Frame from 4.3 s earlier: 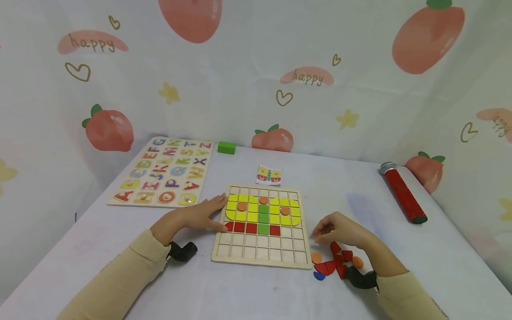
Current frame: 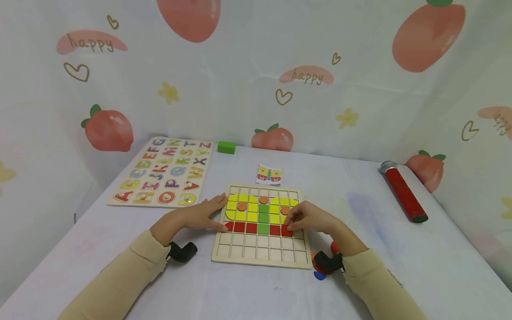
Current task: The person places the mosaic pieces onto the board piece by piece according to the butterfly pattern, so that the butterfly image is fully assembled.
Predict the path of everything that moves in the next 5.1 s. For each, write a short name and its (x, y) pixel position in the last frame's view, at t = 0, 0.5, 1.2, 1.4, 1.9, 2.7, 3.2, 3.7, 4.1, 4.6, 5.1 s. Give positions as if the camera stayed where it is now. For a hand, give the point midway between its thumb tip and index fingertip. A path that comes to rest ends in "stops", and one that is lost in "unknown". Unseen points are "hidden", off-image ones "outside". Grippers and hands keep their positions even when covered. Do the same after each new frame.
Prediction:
red quarter-circle tile: (331, 266) (331, 266) (331, 266) (331, 266) (331, 265) (318, 239) (300, 227) (298, 225) (298, 228) stops
right hand: (285, 229) (285, 230) (317, 251) (324, 260) (328, 269) (309, 243) (295, 231) (294, 225) (296, 228) (296, 232) (300, 233)

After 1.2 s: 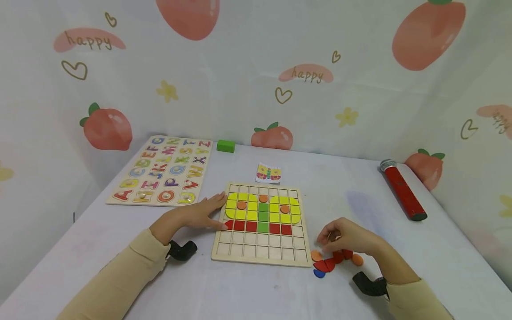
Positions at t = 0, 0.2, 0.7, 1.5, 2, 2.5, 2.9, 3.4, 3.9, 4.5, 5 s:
red quarter-circle tile: (330, 264) (330, 264) (331, 263) (318, 238) (300, 226) (298, 224) (298, 227) stops
right hand: (317, 249) (323, 259) (328, 267) (309, 241) (295, 229) (293, 224) (296, 227) (296, 230) (300, 232) (319, 261) (318, 267)

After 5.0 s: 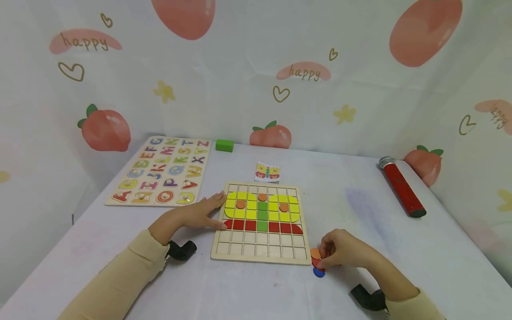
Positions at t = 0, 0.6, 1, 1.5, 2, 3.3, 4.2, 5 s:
red quarter-circle tile: (318, 264) (318, 259) (320, 255) (316, 244) (300, 238) stops
orange round tile: (315, 253) (315, 253) (315, 253) (315, 253) (315, 253) (314, 247) (296, 234) (287, 239)
right hand: (318, 265) (318, 263) (318, 259) (311, 245) (297, 237) (309, 247) (293, 233) (284, 237)

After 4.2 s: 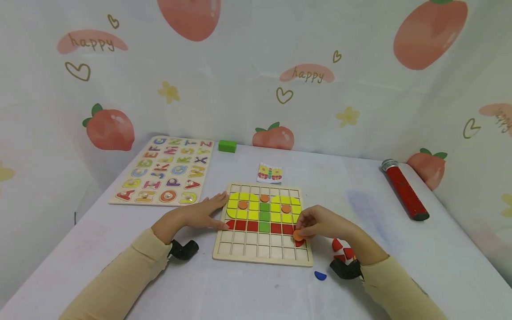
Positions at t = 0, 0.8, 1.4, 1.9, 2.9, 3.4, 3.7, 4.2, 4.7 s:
orange round tile: (298, 235) (289, 240) stops
red quarter-circle tile: (349, 252) (349, 252) (349, 252) (349, 252) (347, 249) (322, 236) (301, 231) (277, 237) (277, 238)
right hand: (295, 234) (286, 238) (306, 236) (333, 251) (343, 252) (317, 238) (302, 234) (277, 237) (276, 237)

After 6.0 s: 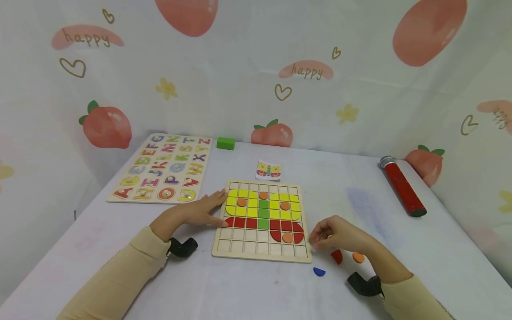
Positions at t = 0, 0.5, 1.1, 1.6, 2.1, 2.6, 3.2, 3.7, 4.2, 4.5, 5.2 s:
blue semicircle tile: (319, 272) (319, 272) (316, 269) (318, 272) (319, 275) (312, 258) (270, 231) (264, 230) stops
right hand: (310, 246) (317, 268) (315, 274) (315, 276) (316, 278) (310, 261) (270, 231) (262, 230) (262, 234) stops

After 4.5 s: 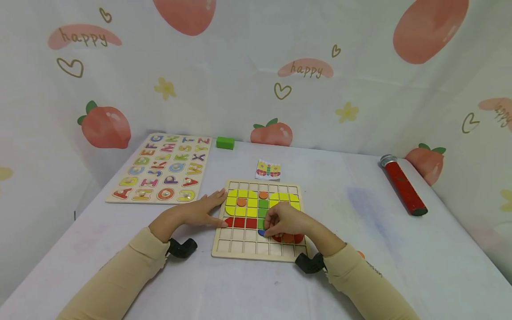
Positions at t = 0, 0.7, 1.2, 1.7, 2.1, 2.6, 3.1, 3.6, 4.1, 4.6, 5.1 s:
red quarter-circle tile: hidden hidden (337, 255) (337, 255) (337, 255) (337, 255) (338, 255) (323, 246) (295, 235) (268, 225) (256, 224)
right hand: (262, 235) (261, 235) (280, 228) (321, 238) (336, 255) (334, 259) (336, 259) (318, 246) (293, 233) (266, 225) (249, 223)

